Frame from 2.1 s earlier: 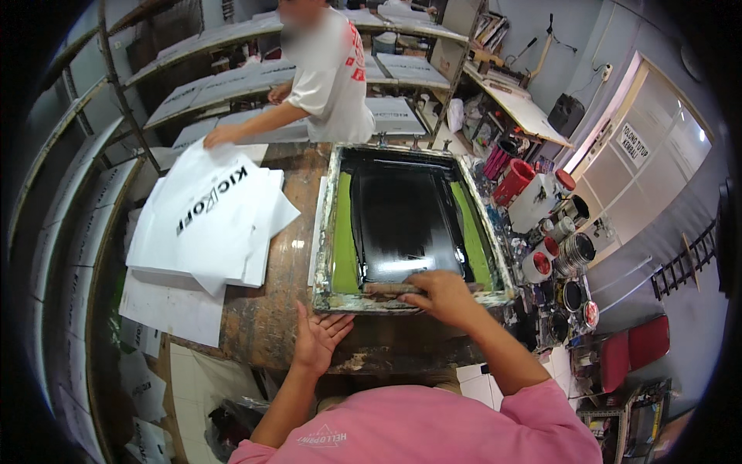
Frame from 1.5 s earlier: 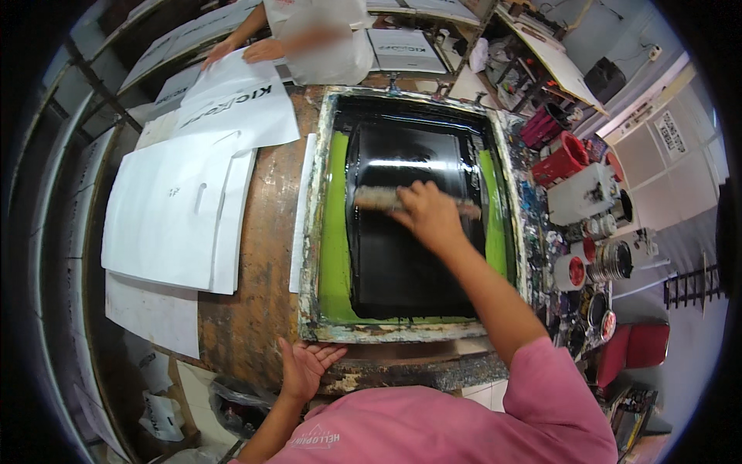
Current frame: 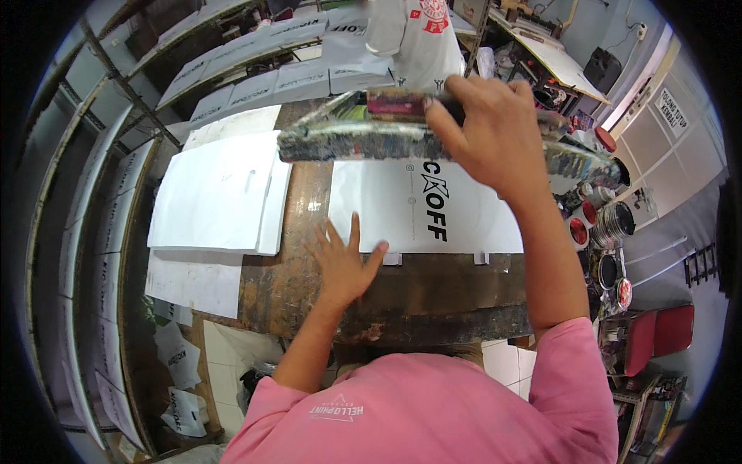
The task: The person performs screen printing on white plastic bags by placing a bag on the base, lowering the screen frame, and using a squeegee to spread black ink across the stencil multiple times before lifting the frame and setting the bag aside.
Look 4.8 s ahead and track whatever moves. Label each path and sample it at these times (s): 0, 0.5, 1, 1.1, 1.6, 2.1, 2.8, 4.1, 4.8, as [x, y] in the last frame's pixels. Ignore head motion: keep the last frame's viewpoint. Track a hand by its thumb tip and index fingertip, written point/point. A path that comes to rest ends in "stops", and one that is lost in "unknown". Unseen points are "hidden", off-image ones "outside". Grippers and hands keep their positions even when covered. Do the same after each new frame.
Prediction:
screen printing frame: [446, 137] [423, 70] [423, 73] [423, 76] [429, 114] [430, 189] [425, 187] [452, 143] [443, 78]
wooden squeegee: [452, 113] [437, 35] [435, 39] [438, 40] [458, 89] [438, 268] [418, 128] [458, 150] [453, 46]
white plastic bag: [427, 209] [420, 170] [336, 187] [301, 194] [239, 202] [241, 202] [241, 202] [241, 202] hidden
left hand: [387, 248]/[347, 215] [390, 219]/[361, 196] [240, 224]/[227, 202] [210, 224]/[198, 207] [253, 190]/[250, 176] [305, 275]/[351, 279] [301, 299]/[346, 297] [251, 241]/[325, 187] [405, 273]/[364, 244]
right hand: [435, 107]/[457, 96] [431, 30]/[450, 25] [433, 32]/[449, 24] [433, 37]/[454, 35] [433, 88]/[457, 55] [416, 280]/[428, 266] [396, 134]/[408, 127] [425, 148]/[451, 134] [423, 40]/[455, 42]

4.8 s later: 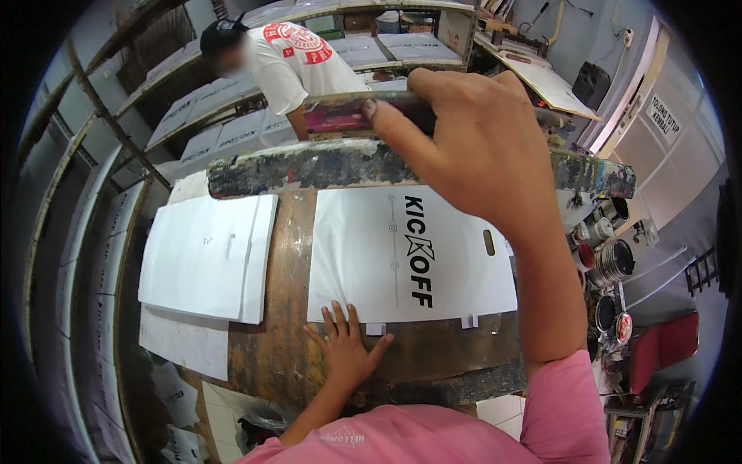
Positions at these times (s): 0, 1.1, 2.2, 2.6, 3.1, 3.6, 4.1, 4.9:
screen printing frame: [412, 162] [450, 199] [412, 250] [406, 248] [399, 251] [406, 265] [400, 211] [387, 160]
wooden squeegee: [423, 116] [439, 163] [419, 304] [407, 199] [406, 186] [428, 321] [421, 172] [411, 108]
white plastic bag: [412, 253] [231, 265] [200, 175] [200, 175] [200, 175] [200, 175] hidden hidden
white plastic bag: hidden [406, 268] [406, 268] [406, 268] [406, 268] [406, 268] [406, 268] [397, 246]
left hand: [390, 339]/[348, 308] [163, 278]/[151, 259] [302, 347]/[332, 341] [302, 357]/[334, 349] [294, 361]/[339, 344] [274, 361]/[323, 331] [383, 335]/[342, 301] [312, 279]/[306, 261]
right hand: [384, 117]/[427, 107] [380, 166]/[423, 156] [402, 318]/[411, 303] [388, 207]/[400, 196] [389, 194]/[401, 184] [412, 331]/[425, 310] [407, 176]/[442, 160] [402, 105]/[439, 100]

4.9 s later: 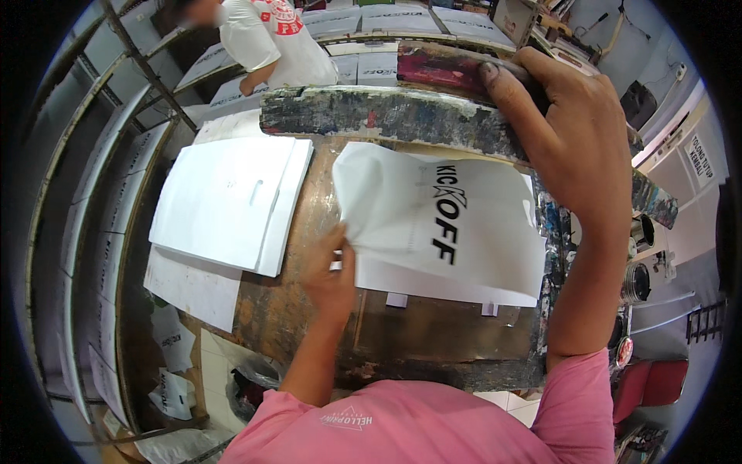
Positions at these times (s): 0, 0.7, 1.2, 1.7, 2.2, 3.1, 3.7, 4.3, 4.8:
screen printing frame: [464, 125] [470, 147] [447, 230] [442, 226] [444, 218] [490, 210] [510, 148] [507, 115] [508, 147]
wooden squeegee: [499, 79] [501, 106] [448, 309] [444, 225] [450, 138] [494, 236] [529, 111] [535, 78] [537, 113]
white plastic bag: [438, 218] [253, 212] [235, 183] [235, 183] [235, 183] [235, 183] [235, 183] hidden hidden
white plastic bag: [406, 283] [406, 283] [406, 283] [406, 283] [406, 283] [406, 283] [441, 231] [419, 216] [264, 204]
left hand: [343, 238]/[340, 218] [182, 219]/[158, 201] [302, 308]/[348, 306] [311, 322]/[345, 326] [301, 331]/[351, 320] [253, 302]/[329, 261] [400, 303]/[359, 268] [306, 233]/[296, 216] [181, 217]/[167, 206]
right hand: [496, 73]/[524, 79] [494, 106]/[522, 91] [430, 321]/[441, 303] [426, 235]/[433, 218] [429, 142]/[442, 136] [454, 242]/[481, 228] [497, 103]/[525, 114] [509, 65]/[535, 83] [500, 97]/[529, 113]

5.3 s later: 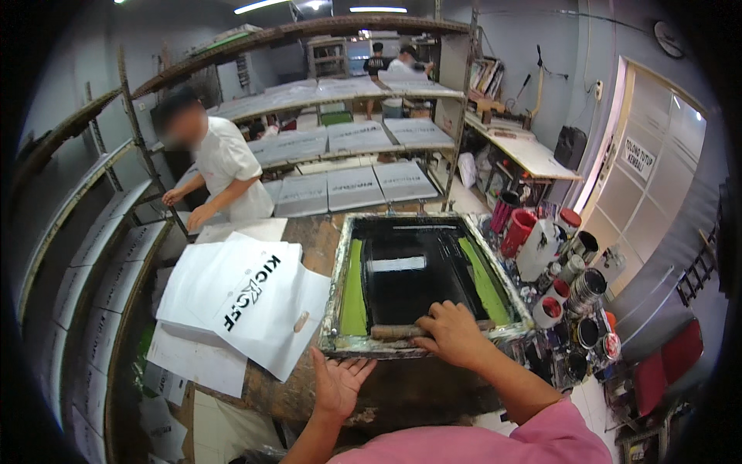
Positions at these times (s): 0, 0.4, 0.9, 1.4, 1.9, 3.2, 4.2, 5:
screen printing frame: [417, 278] [413, 294] [411, 293] [411, 290] [425, 284] [411, 197] [410, 279] [408, 292]
wooden squeegee: [431, 331] [420, 358] [403, 249] [399, 261] [428, 339] [416, 169] [427, 323] [404, 256]
white plastic bag: hidden hidden hidden hidden hidden [393, 291] [258, 302] [258, 302]
left hand: [307, 346]/[347, 341] [317, 373]/[347, 385] [316, 385]/[353, 389] [308, 383]/[355, 377] [291, 370]/[347, 364] [322, 311]/[310, 291] [311, 349]/[352, 340] [314, 386]/[354, 388]
right hand: [415, 343]/[420, 324] [406, 371]/[409, 352] [388, 256]/[396, 247] [383, 267]/[391, 259] [408, 348]/[417, 335] [413, 169]/[429, 171] [416, 334]/[422, 309] [390, 263]/[397, 254]

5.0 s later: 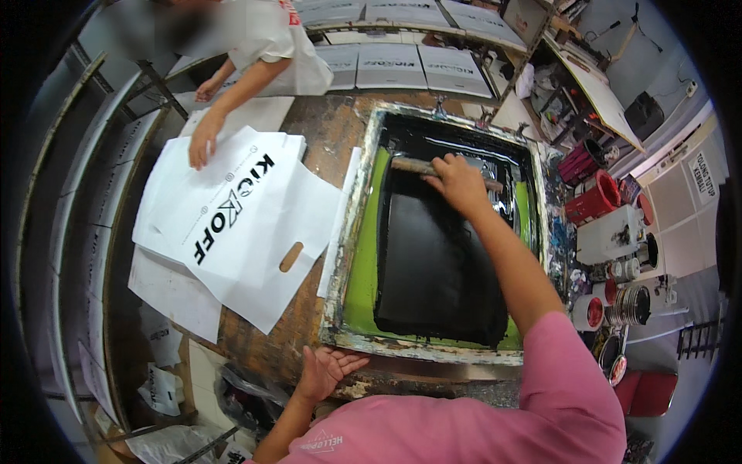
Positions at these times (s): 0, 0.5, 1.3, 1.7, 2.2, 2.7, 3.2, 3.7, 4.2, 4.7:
screen printing frame: [443, 232] [444, 236] [519, 246] [537, 197] [553, 155] [541, 164] [526, 219] [453, 248] [443, 242] [442, 233]
wooden squeegee: [448, 175] [452, 179] [539, 241] [574, 156] [579, 99] [575, 112] [558, 185] [444, 335] [443, 274] [450, 132]
white plastic bag: hidden hidden [465, 345] [456, 262] [465, 243] [275, 215] [235, 221] stops
left hand: [299, 343]/[349, 339] [291, 343]/[353, 336] [386, 313]/[358, 263] [395, 320]/[353, 278] [344, 260]/[329, 233] [185, 239]/[174, 220] [276, 261]/[264, 215] [303, 327]/[345, 323] [291, 342]/[336, 346] [287, 354]/[342, 339]
right hand: [426, 180]/[438, 170] [427, 181]/[442, 173] [493, 240]/[524, 228] [540, 142]/[564, 151] [562, 69]/[576, 84] [557, 99]/[574, 111] [512, 187]/[547, 142] [420, 344]/[431, 327] [427, 289]/[432, 262] [435, 136]/[447, 132]

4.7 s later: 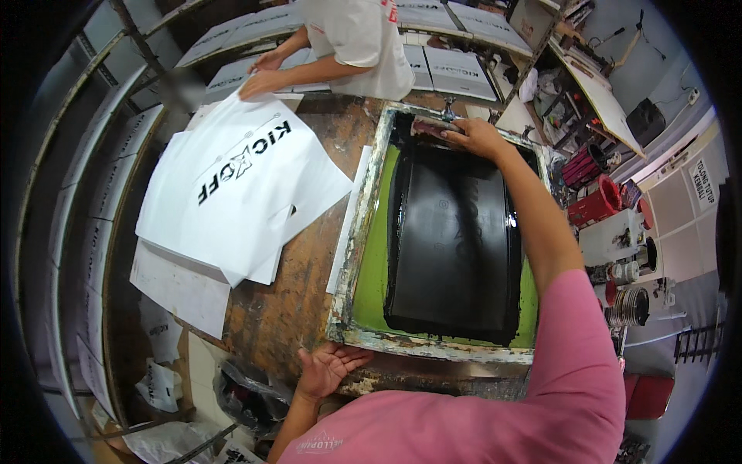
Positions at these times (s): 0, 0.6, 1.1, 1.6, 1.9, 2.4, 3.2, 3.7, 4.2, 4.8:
screen printing frame: [450, 232] [457, 238] [519, 255] [540, 183] [551, 140] [530, 142] [467, 252] [452, 238] [453, 236] [458, 234]
wooden squeegee: [458, 133] [459, 293] [546, 235] [572, 122] [590, 88] [576, 91] [475, 326] [451, 277] [458, 145] [458, 285]
white plastic bag: [476, 298] [476, 298] [476, 298] [453, 243] [466, 238] [309, 224] [220, 217] stops
left hand: [294, 350]/[349, 335] [296, 331]/[352, 327] [322, 336]/[359, 258] [396, 315]/[356, 274] [398, 251]/[379, 223] [207, 254]/[191, 226] [291, 328]/[356, 308] [304, 334]/[352, 331] [294, 344]/[351, 333] [295, 327]/[354, 326]
right hand: [443, 137]/[454, 133] [436, 296]/[455, 282] [519, 240]/[543, 223] [571, 131]/[582, 124] [597, 88]/[597, 124] [586, 97]/[586, 93] [453, 329]/[471, 297] [430, 289]/[439, 269] [437, 148]/[450, 144] [432, 290]/[451, 277]

